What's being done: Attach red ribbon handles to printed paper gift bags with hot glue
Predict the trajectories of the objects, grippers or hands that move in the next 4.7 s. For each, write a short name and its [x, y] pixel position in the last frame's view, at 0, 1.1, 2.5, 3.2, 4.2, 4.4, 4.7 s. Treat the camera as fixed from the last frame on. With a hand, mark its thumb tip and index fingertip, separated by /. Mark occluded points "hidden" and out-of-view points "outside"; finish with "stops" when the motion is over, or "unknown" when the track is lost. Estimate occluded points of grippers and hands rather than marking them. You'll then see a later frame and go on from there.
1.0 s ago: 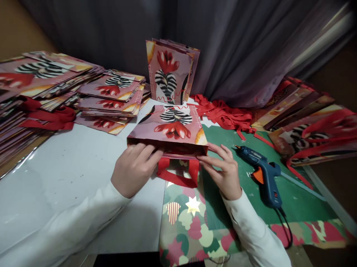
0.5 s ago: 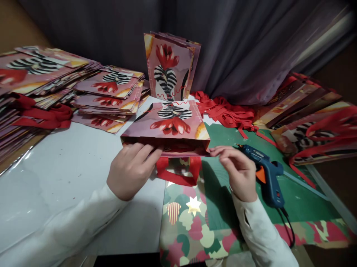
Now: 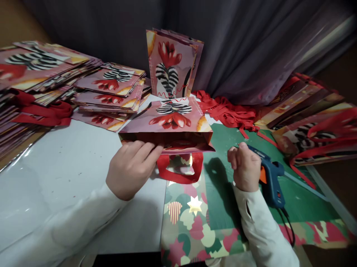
pink printed paper gift bag with red handle: [169, 122] [169, 123] [176, 128] stops
left hand: [158, 155]/[160, 147] [158, 154]/[161, 147] [159, 158]/[165, 154] stops
right hand: [241, 143]/[236, 164] [221, 151]/[223, 156] [201, 162]/[194, 147] [203, 167]/[193, 151] [201, 166]/[194, 152] [202, 166]/[195, 154] [205, 168]/[199, 157]

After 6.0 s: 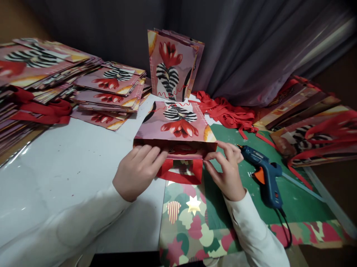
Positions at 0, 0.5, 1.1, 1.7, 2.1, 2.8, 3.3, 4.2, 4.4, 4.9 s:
pink printed paper gift bag with red handle: [176, 127] [175, 127] [173, 126] [172, 126] [170, 122] [173, 127] [170, 133] [171, 134] [173, 133] [177, 131]
left hand: [161, 157]/[166, 152] [160, 156]/[165, 151] [161, 156]/[164, 149] [160, 155]/[164, 149] [158, 153]/[161, 146] [161, 156]/[164, 150] [167, 163]/[177, 155] [153, 160]/[159, 163] [158, 159]/[158, 162] [162, 159]/[160, 160]
right hand: [208, 159]/[205, 160] [206, 160]/[200, 156] [239, 149]/[230, 165] [218, 153]/[214, 155] [236, 147]/[216, 141] [203, 161]/[191, 148] [193, 158]/[185, 156] [208, 158]/[199, 156] [210, 161]/[199, 160] [197, 166]/[185, 158]

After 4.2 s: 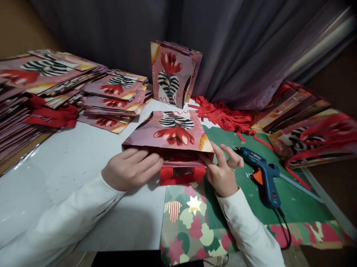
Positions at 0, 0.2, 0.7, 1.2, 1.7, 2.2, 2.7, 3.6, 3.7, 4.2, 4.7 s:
pink printed paper gift bag with red handle: [172, 136] [174, 135] [177, 133] [184, 138] [187, 135] [184, 132] [183, 134] [182, 145] stops
left hand: [156, 160]/[161, 163] [160, 159]/[160, 162] [164, 158]/[162, 160] [175, 166]/[179, 161] [165, 154]/[173, 151] [174, 155]/[179, 152] [164, 155]/[175, 151] [158, 178]/[165, 176] [157, 178]/[166, 177] [153, 175]/[164, 173] [164, 176]/[172, 171]
right hand: [207, 158]/[198, 157] [209, 161]/[199, 160] [196, 165]/[186, 158] [189, 164]/[185, 159] [203, 162]/[197, 160] [195, 159]/[186, 153] [194, 157]/[192, 157] [204, 177]/[198, 172] [205, 176]/[200, 174] [210, 178]/[202, 174] [196, 175]/[189, 171]

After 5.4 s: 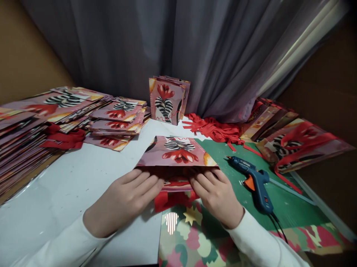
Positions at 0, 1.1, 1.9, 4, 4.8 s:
pink printed paper gift bag with red handle: [177, 157] [168, 168] [170, 166] [177, 150] [174, 145]
left hand: [153, 186]/[162, 183] [137, 207]/[150, 203] [145, 213]/[164, 208] unknown
right hand: [196, 183]/[190, 181] [199, 211]/[185, 200] [211, 210]/[200, 203] [212, 108]/[214, 149] [187, 141]/[192, 143]

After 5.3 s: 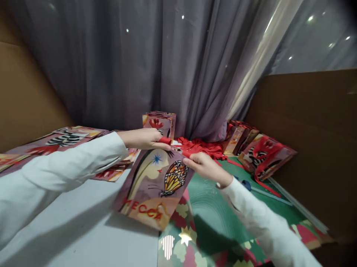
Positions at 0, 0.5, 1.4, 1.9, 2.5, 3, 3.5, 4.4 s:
pink printed paper gift bag with red handle: [156, 185] [158, 182] [155, 178] [160, 175] [161, 173] [159, 167] [161, 162] [157, 155]
red ribbon strip: hidden hidden hidden hidden [194, 137] [201, 180] [205, 211] [197, 212]
left hand: [171, 150]/[161, 152] [172, 155]/[171, 158] [160, 176]/[162, 164] [158, 163]/[163, 155] [183, 208]/[185, 198] [184, 179]/[184, 173] [155, 159]/[154, 158] [179, 178]/[185, 170]

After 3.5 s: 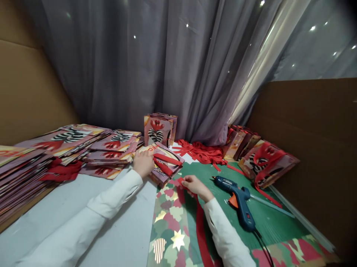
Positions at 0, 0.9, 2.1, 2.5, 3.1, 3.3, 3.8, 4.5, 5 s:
pink printed paper gift bag with red handle: [160, 162] [155, 156] [161, 159] [162, 159] [164, 159] stops
red ribbon strip: [199, 215] [190, 216] [172, 195] [167, 193] [172, 193] [172, 193] [172, 197] [172, 195] [173, 198]
left hand: [153, 159]/[152, 158] [175, 180]/[182, 172] [167, 178]/[165, 174] unknown
right hand: [178, 181]/[183, 184] [170, 163]/[167, 164] [169, 182]/[169, 189] [165, 183]/[164, 188] [167, 182]/[167, 187] [166, 183]/[168, 187] [166, 185]/[169, 189] [167, 184]/[170, 189] [166, 186]/[170, 192]

